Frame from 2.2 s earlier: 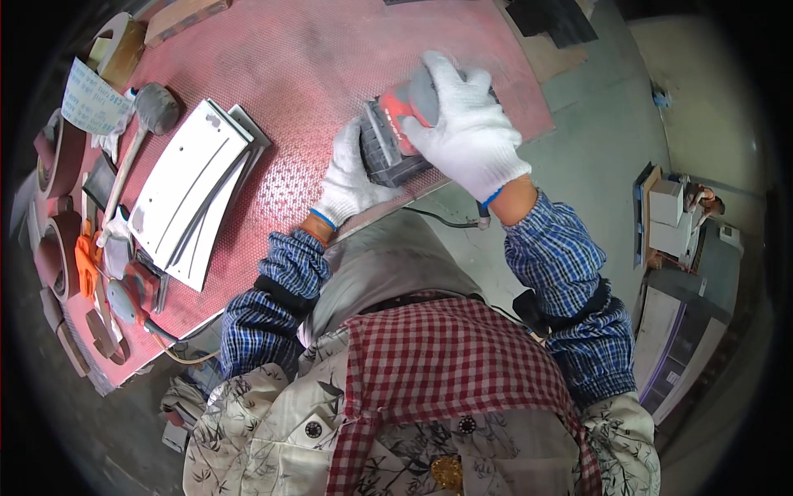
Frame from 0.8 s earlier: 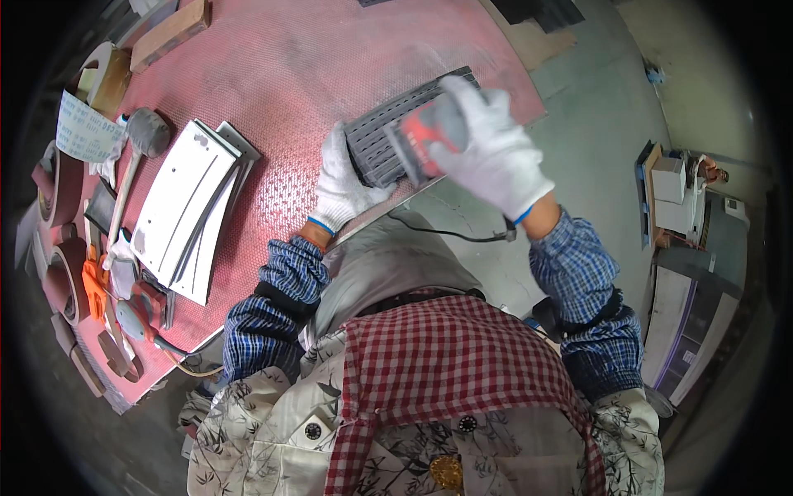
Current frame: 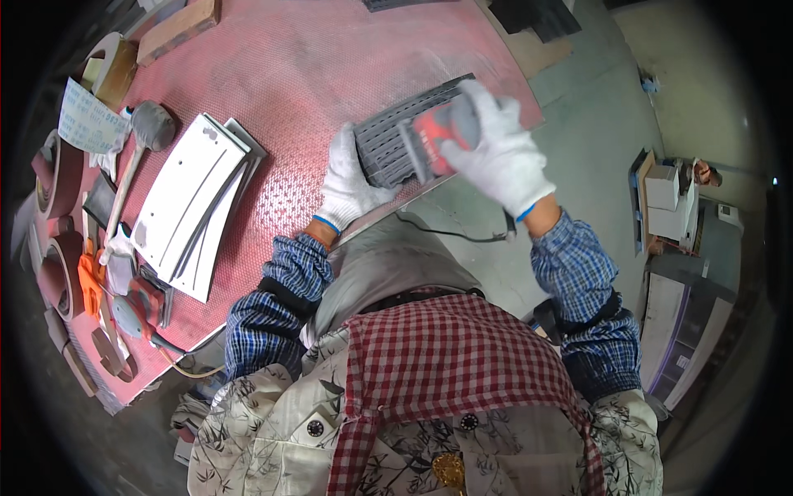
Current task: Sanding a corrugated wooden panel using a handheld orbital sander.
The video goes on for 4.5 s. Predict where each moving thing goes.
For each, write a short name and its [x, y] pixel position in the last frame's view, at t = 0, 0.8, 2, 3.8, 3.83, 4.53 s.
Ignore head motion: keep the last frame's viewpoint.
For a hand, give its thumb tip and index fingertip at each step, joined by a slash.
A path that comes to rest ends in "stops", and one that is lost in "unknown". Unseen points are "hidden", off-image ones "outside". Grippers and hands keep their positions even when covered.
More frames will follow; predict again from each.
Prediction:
red and gray orbital sander: [446, 131] [394, 118] [487, 86] [454, 78] [445, 82] [450, 86]
stack of dark gray corrugated panels: [409, 129] [427, 133] [420, 135] [429, 132] [422, 137] [420, 134]
left hand: [398, 188]/[348, 123] [405, 189]/[357, 120] [392, 191]/[346, 127] [395, 187]/[375, 111] stops
right hand: [452, 144]/[468, 88] [398, 131]/[410, 73] [489, 90]/[506, 50] [448, 82]/[464, 41] [439, 89]/[454, 45] [446, 92]/[458, 50]

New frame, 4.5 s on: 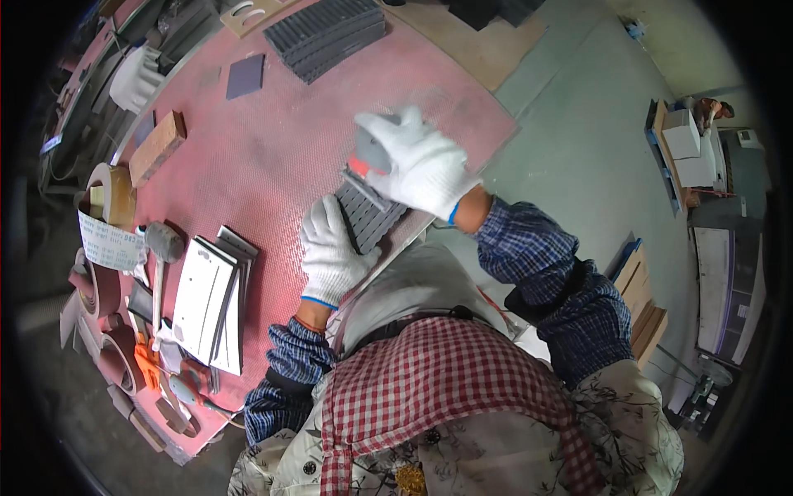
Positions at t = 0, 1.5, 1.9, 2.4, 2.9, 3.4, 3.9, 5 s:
red and gray orbital sander: [373, 156] [437, 179] [430, 168] [443, 156] [441, 129] [367, 168] [377, 166] [460, 111]
left hand: [369, 252]/[326, 196] [369, 256]/[324, 199] [370, 255]/[326, 198] [368, 261]/[321, 202] [369, 265]/[299, 216] [367, 263]/[307, 216] [372, 260]/[310, 214] [378, 270]/[314, 189]
right hand: [371, 165]/[369, 115] [444, 191]/[438, 136] [434, 180]/[436, 129] [445, 174]/[441, 119] [437, 132]/[451, 79] [369, 176]/[359, 122] [374, 172]/[375, 113] [454, 114]/[465, 67]

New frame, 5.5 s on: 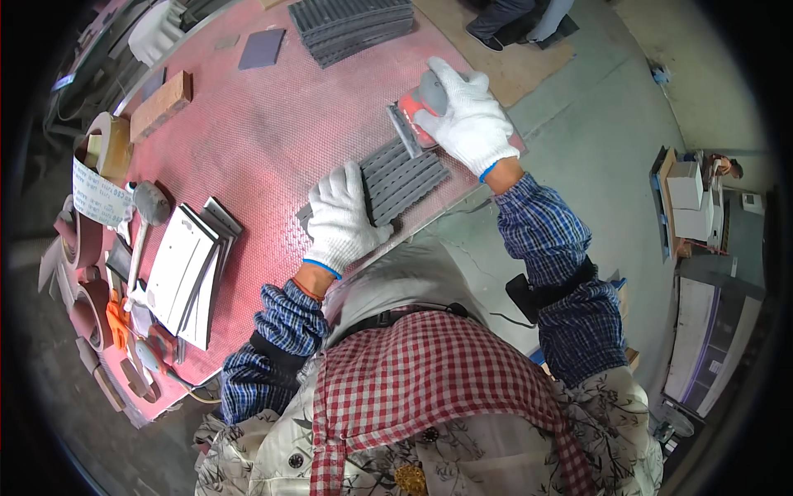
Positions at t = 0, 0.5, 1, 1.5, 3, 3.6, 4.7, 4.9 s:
red and gray orbital sander: [424, 108] [412, 111] [450, 104] [445, 170] [460, 172] [405, 144] [311, 221] [318, 222]
left hand: [387, 231]/[352, 163] [388, 231]/[353, 164] [389, 231]/[353, 166] [388, 232]/[349, 165] [384, 230]/[349, 164] [385, 228]/[349, 160] [358, 263]/[303, 203] [360, 261]/[308, 201]
right hand: [419, 114]/[435, 65] [415, 115]/[429, 66] [444, 107]/[454, 60] [454, 179]/[457, 124] [468, 185]/[476, 132] [409, 152]/[406, 98] [332, 230]/[312, 172] [343, 230]/[323, 170]

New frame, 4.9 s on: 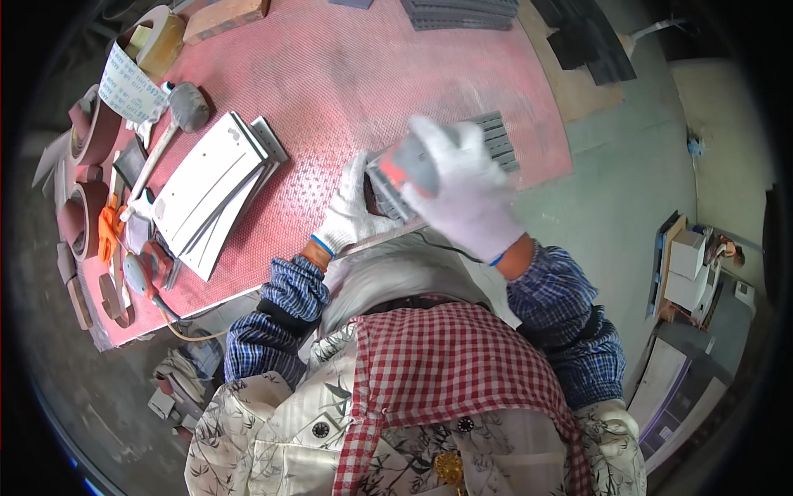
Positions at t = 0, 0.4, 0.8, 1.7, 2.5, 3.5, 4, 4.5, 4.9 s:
red and gray orbital sander: [408, 170] [491, 139] [384, 193] [546, 144] hidden [527, 129] stops
stack of dark gray corrugated panels: [454, 159] [434, 164] [450, 159] [418, 170] [407, 177] [450, 105] outside stops
left hand: [400, 226]/[365, 152] [397, 223]/[361, 150] [386, 218]/[375, 166] [377, 237]/[333, 161] [388, 225]/[325, 175] [394, 141]/[359, 120] outside [406, 91]/[367, 91] [164, 229]/[159, 239]
right hand: [414, 188]/[417, 123] [485, 150]/[516, 103] [374, 217]/[379, 160] [543, 150]/[556, 118] [500, 159]/[494, 107] [512, 95]/[479, 73] outside [535, 33]/[528, 41] [476, 62]/[466, 64]

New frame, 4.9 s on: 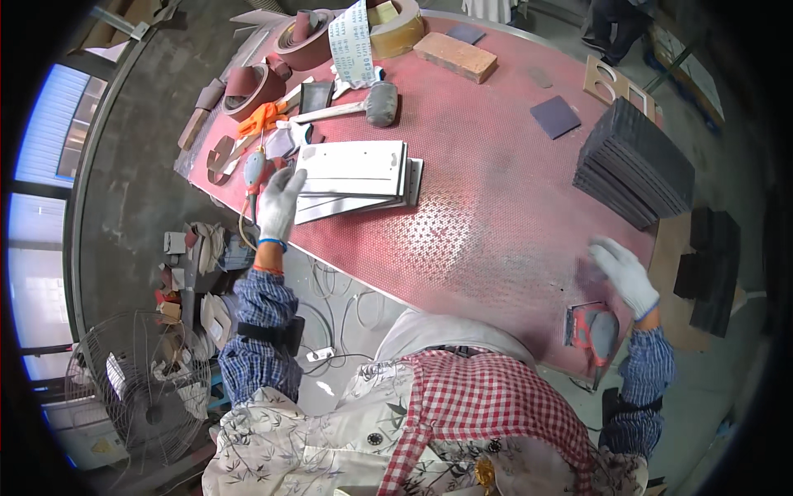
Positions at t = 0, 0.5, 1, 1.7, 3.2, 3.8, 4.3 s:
stack of white-backed gray corrugated panels: [353, 177] [362, 184] [379, 195] [346, 261] [457, 274] [482, 287] hidden
left hand: [300, 171]/[291, 170] [307, 166]/[320, 174] [328, 187]/[335, 191] [295, 271]/[308, 267] [397, 296]/[403, 217] [435, 259]/[438, 208] [453, 233]/[454, 193]
right hand: [596, 251]/[592, 245] [407, 168]/[434, 180] [412, 166]/[421, 178] [366, 236]/[402, 220] [487, 329]/[508, 267] [664, 161]/[685, 147] [651, 151]/[685, 150]

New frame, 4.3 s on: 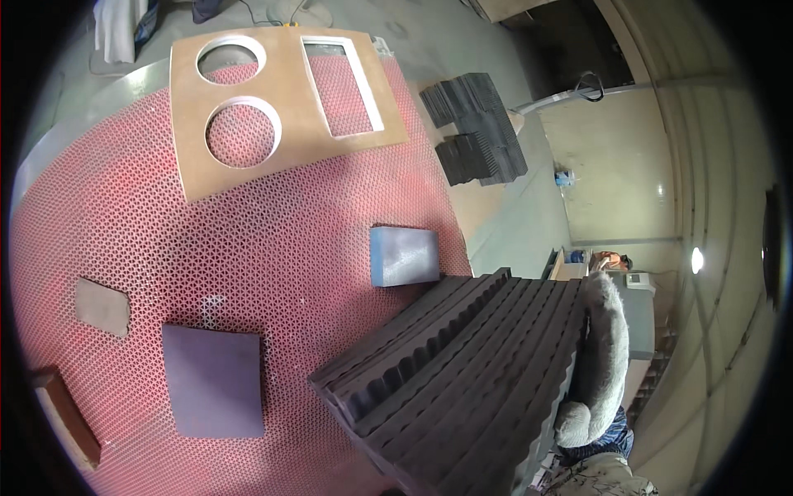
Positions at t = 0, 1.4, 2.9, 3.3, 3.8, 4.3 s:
red and gray orbital sander: [492, 459] [492, 459] [492, 459] [492, 459] [492, 459] [471, 442]
left hand: outside/[238, 482] outside outside outside outside outside
right hand: [568, 440]/[612, 291] [402, 480]/[374, 453] [412, 462]/[407, 467] [421, 452]/[378, 429] [464, 469]/[483, 443] [472, 438]/[466, 423]

